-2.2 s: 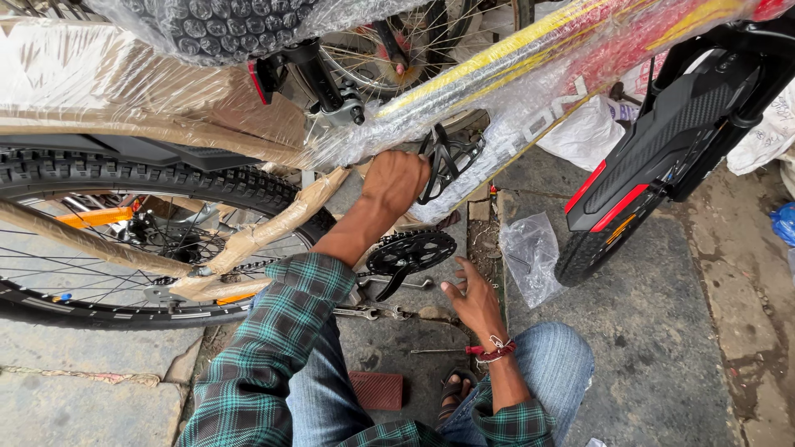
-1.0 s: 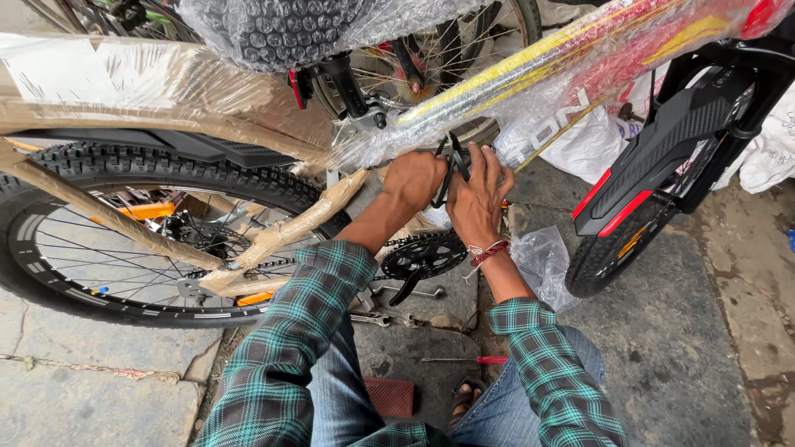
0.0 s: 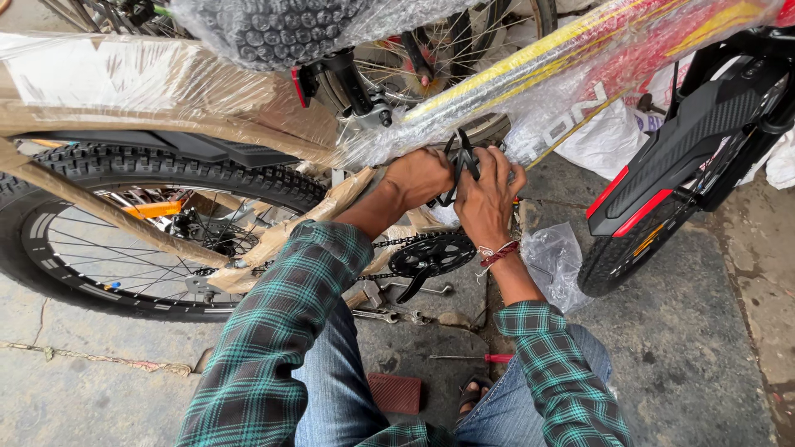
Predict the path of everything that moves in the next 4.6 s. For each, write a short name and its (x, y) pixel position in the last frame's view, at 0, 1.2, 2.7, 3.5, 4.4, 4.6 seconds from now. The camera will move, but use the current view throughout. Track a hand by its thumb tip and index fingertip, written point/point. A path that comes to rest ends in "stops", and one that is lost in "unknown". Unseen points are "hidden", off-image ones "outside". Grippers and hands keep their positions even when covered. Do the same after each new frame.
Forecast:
left hand: (432, 172)/(427, 166) (443, 160)/(428, 172) (442, 165)/(445, 161) (444, 173)/(435, 165) (450, 180)/(437, 169) (450, 183)/(442, 169)

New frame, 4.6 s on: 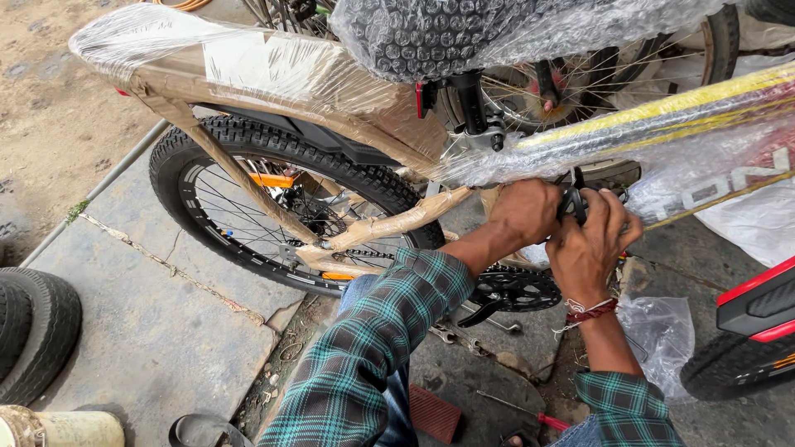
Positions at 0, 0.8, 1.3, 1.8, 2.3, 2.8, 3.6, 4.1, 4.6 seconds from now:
black bottle cage: (573, 199) (589, 203) (591, 213) (583, 216) (577, 214) (575, 212) hidden hidden hidden
small metal hex key: hidden hidden hidden (588, 187) (594, 183) (594, 183) (585, 182) (571, 180) (574, 179)
left hand: (557, 221)/(552, 203) (554, 196)/(545, 204) (577, 190)/(577, 185) (576, 198)/(581, 188) (569, 196)/(578, 191) (568, 189)/(575, 192) (597, 173)/(576, 189) (585, 182)/(566, 190) (586, 187)/(570, 198)
right hand: (559, 224)/(565, 221) (591, 303)/(600, 294) (650, 239)/(643, 228) (612, 205)/(597, 194) (606, 203)/(604, 193) (607, 204)/(607, 194) (604, 199)/(611, 191) (598, 206)/(605, 199) (594, 200)/(593, 194)

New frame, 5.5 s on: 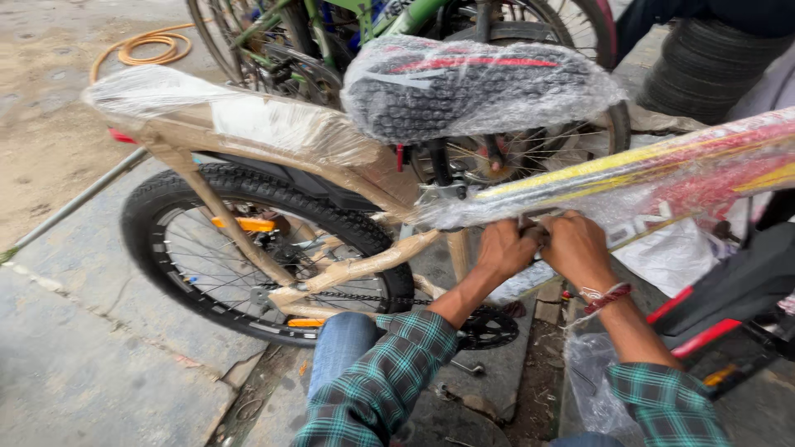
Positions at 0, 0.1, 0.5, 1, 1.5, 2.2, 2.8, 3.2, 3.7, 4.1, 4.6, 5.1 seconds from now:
black bottle cage: hidden hidden (525, 242) (527, 252) (529, 256) (529, 254) (524, 261) (513, 258) (515, 265) (514, 265) (516, 262) (534, 248)
small metal hex key: (529, 212) (530, 212) (531, 209) (533, 217) (534, 225) (533, 228) (558, 222) (557, 220) (556, 217) (558, 217) (566, 211) hidden
left hand: (541, 234)/(531, 235) (533, 226)/(536, 235) (524, 222)/(530, 222) (534, 233)/(537, 223) (531, 233)/(541, 226) (514, 261)/(521, 231) (519, 235)/(531, 225) (520, 232)/(526, 216) (527, 236)/(521, 235) (523, 239)/(518, 232) (527, 236)/(523, 228) (500, 277)/(518, 261)
right hand: (549, 247)/(546, 233) (551, 249)/(549, 230) (546, 237)/(545, 217) (551, 247)/(552, 230) (553, 250)/(552, 237) (553, 253)/(550, 240) (555, 252)/(555, 243) (544, 244)/(545, 237) (546, 248)/(549, 241) (547, 249)/(549, 243) (550, 244)/(552, 241) (555, 240)/(559, 235)

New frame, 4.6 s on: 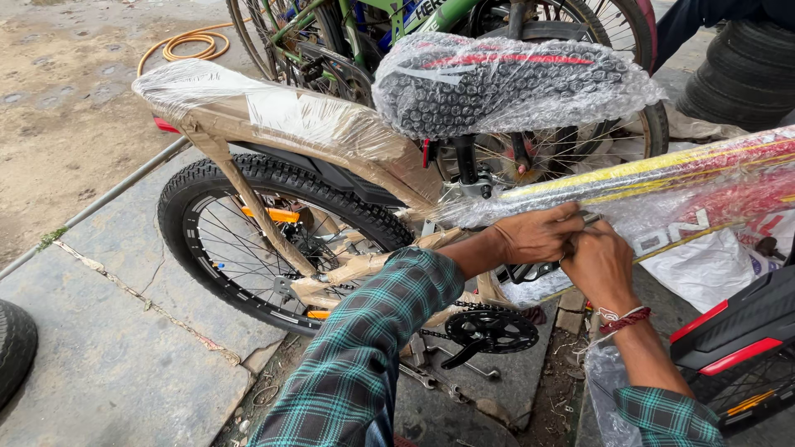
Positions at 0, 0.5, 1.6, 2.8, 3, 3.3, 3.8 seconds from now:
black bottle cage: (534, 268) (553, 254) (553, 254) hidden hidden hidden hidden
small metal hex key: (590, 219) hidden (541, 382) (532, 385) (528, 383) (524, 384) (517, 382)
reddish-brown rectangular block: outside outside outside (431, 435) (442, 432) stops
left hand: (547, 242)/(543, 233) (515, 282)/(534, 266) (534, 289)/(536, 276) outside/(442, 427) (419, 444)/(448, 425) stops
right hand: (571, 251)/(573, 249) (577, 248)/(581, 243) (529, 388)/(540, 379) (521, 394)/(531, 384) (517, 395)/(526, 385) (514, 396)/(523, 386) (508, 394)/(516, 384)

